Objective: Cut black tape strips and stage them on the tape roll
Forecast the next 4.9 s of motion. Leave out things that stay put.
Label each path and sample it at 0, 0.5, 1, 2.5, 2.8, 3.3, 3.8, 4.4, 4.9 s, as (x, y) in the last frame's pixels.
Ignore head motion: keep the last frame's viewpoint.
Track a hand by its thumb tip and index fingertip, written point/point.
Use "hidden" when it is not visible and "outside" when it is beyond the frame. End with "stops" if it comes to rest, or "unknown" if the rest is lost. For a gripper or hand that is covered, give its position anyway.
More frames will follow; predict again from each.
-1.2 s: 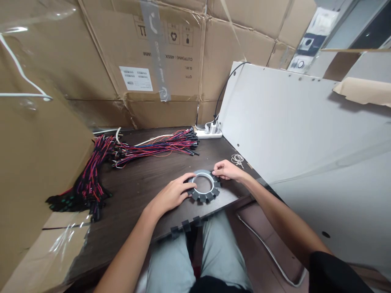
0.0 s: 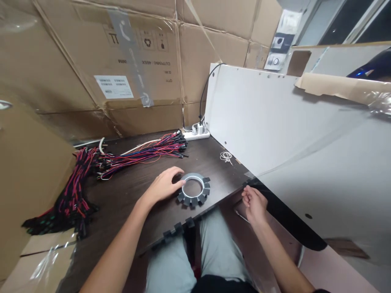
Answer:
black tape strip: (245, 186) (211, 179) (204, 184) (204, 183) (204, 183) hidden hidden hidden hidden
black tape strip: hidden hidden hidden (248, 184) (225, 176) (204, 190) stops
left hand: (183, 181)/(185, 176) (187, 178)/(191, 177) (189, 177)/(193, 176) (184, 181)/(186, 177) (189, 181)/(192, 180) stops
right hand: (245, 184)/(246, 189) (213, 179)/(216, 185) (203, 184)/(207, 189) (248, 179)/(250, 185) (223, 177)/(226, 180) (201, 191)/(207, 192) (201, 192)/(208, 194) (201, 190)/(208, 191) (203, 191)/(217, 193)

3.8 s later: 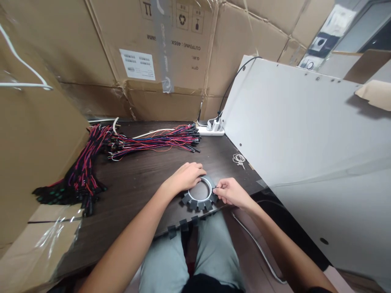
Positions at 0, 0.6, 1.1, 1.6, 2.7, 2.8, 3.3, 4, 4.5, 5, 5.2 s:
black tape strip: (195, 221) (195, 221) (195, 221) (195, 223) (213, 180) (213, 180) (214, 183) hidden hidden hidden hidden
black tape strip: (184, 225) (184, 225) (184, 225) (184, 225) (184, 225) (184, 225) (184, 225) (211, 175) (206, 175) stops
right hand: (212, 191)/(218, 194) (212, 189)/(219, 192) (213, 190)/(228, 195) (195, 225)/(193, 240) (210, 184)/(218, 186) (209, 184)/(218, 185) (193, 227)/(200, 239) (208, 176)/(219, 177) (205, 178)/(214, 177) stops

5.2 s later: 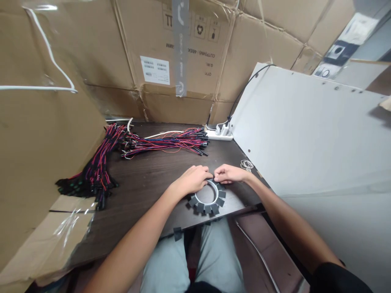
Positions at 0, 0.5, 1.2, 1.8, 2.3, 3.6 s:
tape roll with black tabs: (206, 194) (207, 194) (207, 194) (206, 195) (198, 192) (197, 191)
black tape strip: (178, 233) (178, 233) (178, 232) (211, 175) (210, 177) (208, 179)
left hand: (207, 182)/(211, 181) (207, 182)/(211, 180) (207, 182)/(212, 180) (202, 184)/(202, 180) (200, 181)/(208, 181) (198, 178)/(208, 168)
right hand: (214, 181)/(221, 181) (212, 183)/(220, 182) (175, 240)/(173, 255) (211, 178)/(221, 178) (211, 181)/(218, 181) (207, 185)/(215, 186)

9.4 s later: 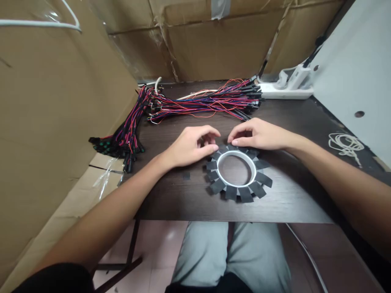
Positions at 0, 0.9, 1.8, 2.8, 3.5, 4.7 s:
tape roll with black tabs: (236, 170) (218, 172) (219, 172) (208, 164) stops
left hand: (217, 147)/(219, 138) (215, 155)/(210, 153) (208, 158)/(210, 156) (205, 147)/(205, 149) (196, 154)/(196, 153) (199, 156)/(205, 161)
right hand: (232, 145)/(229, 146) (225, 148)/(222, 144) (226, 137)/(223, 135) (223, 142)/(215, 143) (227, 148)/(220, 155) (239, 156)/(218, 159)

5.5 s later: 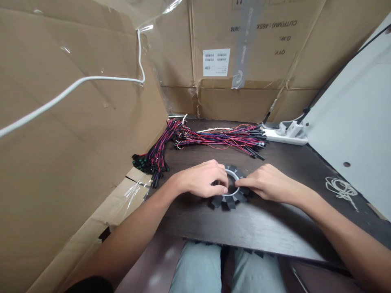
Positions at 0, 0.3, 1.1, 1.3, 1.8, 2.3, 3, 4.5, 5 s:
tape roll with black tabs: (227, 185) (231, 178) (239, 162) (259, 157) (301, 173) stops
black tape strip: hidden hidden hidden hidden hidden hidden (177, 249) hidden outside
left hand: (226, 192)/(226, 195) (227, 202)/(229, 191) (218, 173)/(235, 168) (212, 164)/(228, 153) (214, 168)/(221, 168) stops
right hand: (251, 184)/(238, 188) (252, 180)/(241, 183) (261, 167)/(247, 166) (283, 166)/(267, 162) (323, 188)/(309, 177) (176, 260)/(178, 245) (172, 256)/(169, 251) unknown

